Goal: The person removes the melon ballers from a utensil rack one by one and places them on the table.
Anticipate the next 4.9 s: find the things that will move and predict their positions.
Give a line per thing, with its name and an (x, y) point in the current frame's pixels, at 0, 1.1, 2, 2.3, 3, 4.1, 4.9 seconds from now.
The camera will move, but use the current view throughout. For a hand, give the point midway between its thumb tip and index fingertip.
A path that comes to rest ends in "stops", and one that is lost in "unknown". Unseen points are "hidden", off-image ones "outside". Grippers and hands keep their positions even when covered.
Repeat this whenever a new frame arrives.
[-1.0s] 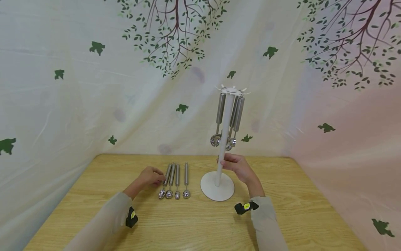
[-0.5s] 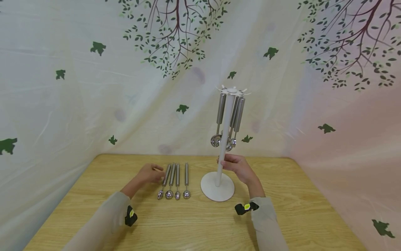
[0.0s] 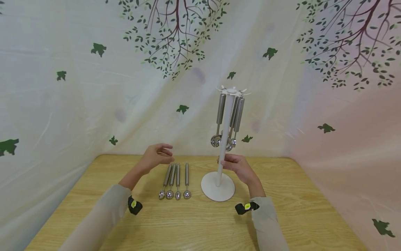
large steel scoop: (219, 121) (219, 121) (220, 121) (220, 120) (219, 120) (212, 115) (187, 135)
left hand: (174, 153) (218, 116) (221, 116) (221, 114) (220, 113) (212, 110) (187, 129)

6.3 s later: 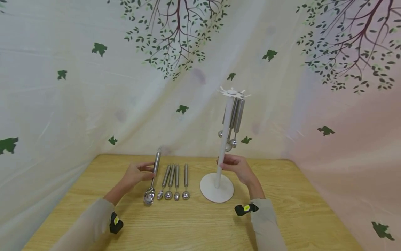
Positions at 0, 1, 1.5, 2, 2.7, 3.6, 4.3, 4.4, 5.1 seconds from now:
left hand: (156, 169) (157, 175) (158, 176) (158, 178) (158, 178) (177, 146) (220, 129) (223, 129) (231, 126)

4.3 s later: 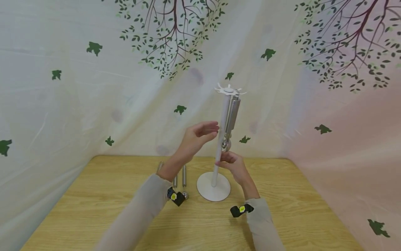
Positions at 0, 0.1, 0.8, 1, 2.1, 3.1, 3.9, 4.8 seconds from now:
small steel melon baller: (229, 123) (229, 123) (230, 124) (231, 124) (233, 125) (215, 136) (165, 151) (143, 167)
left hand: (217, 129) (220, 128) (229, 126) (230, 127) (232, 128) (215, 138) (165, 153) (145, 167)

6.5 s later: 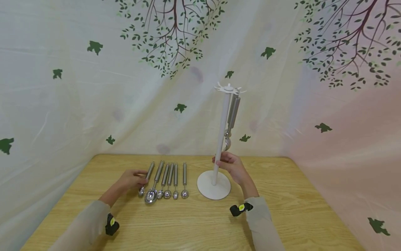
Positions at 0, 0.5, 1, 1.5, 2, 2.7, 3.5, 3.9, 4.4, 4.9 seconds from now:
left hand: (148, 178) (148, 179) (147, 178) (146, 177) (151, 168) (197, 139) (229, 128) (230, 131) (234, 133) (235, 134)

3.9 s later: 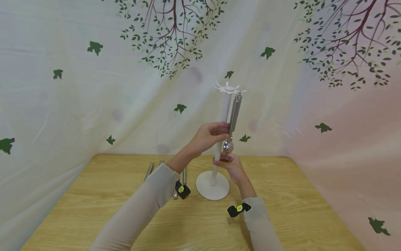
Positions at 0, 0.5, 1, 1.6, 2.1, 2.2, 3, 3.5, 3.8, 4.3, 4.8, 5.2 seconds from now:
large steel scoop: (232, 125) (234, 127) (234, 128) (235, 124) (234, 124) (232, 126) (211, 138) (191, 143) (179, 145) (161, 148) (149, 153) (143, 157)
left hand: (230, 131) (233, 133) (235, 134) (235, 129) (234, 129) (232, 130) (213, 142) (193, 147) (180, 150) (162, 150) (150, 154) (145, 158)

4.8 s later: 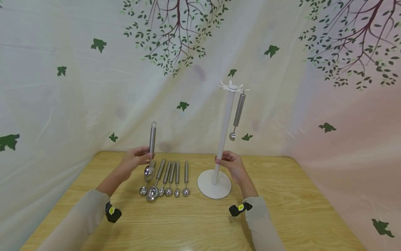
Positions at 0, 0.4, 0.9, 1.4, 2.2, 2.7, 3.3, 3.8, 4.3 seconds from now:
large steel scoop: (152, 151) (145, 155) (142, 161) (142, 166) (143, 173) (141, 175) stops
left hand: (153, 152) (147, 155) (143, 160) (143, 164) (145, 170) (143, 173) stops

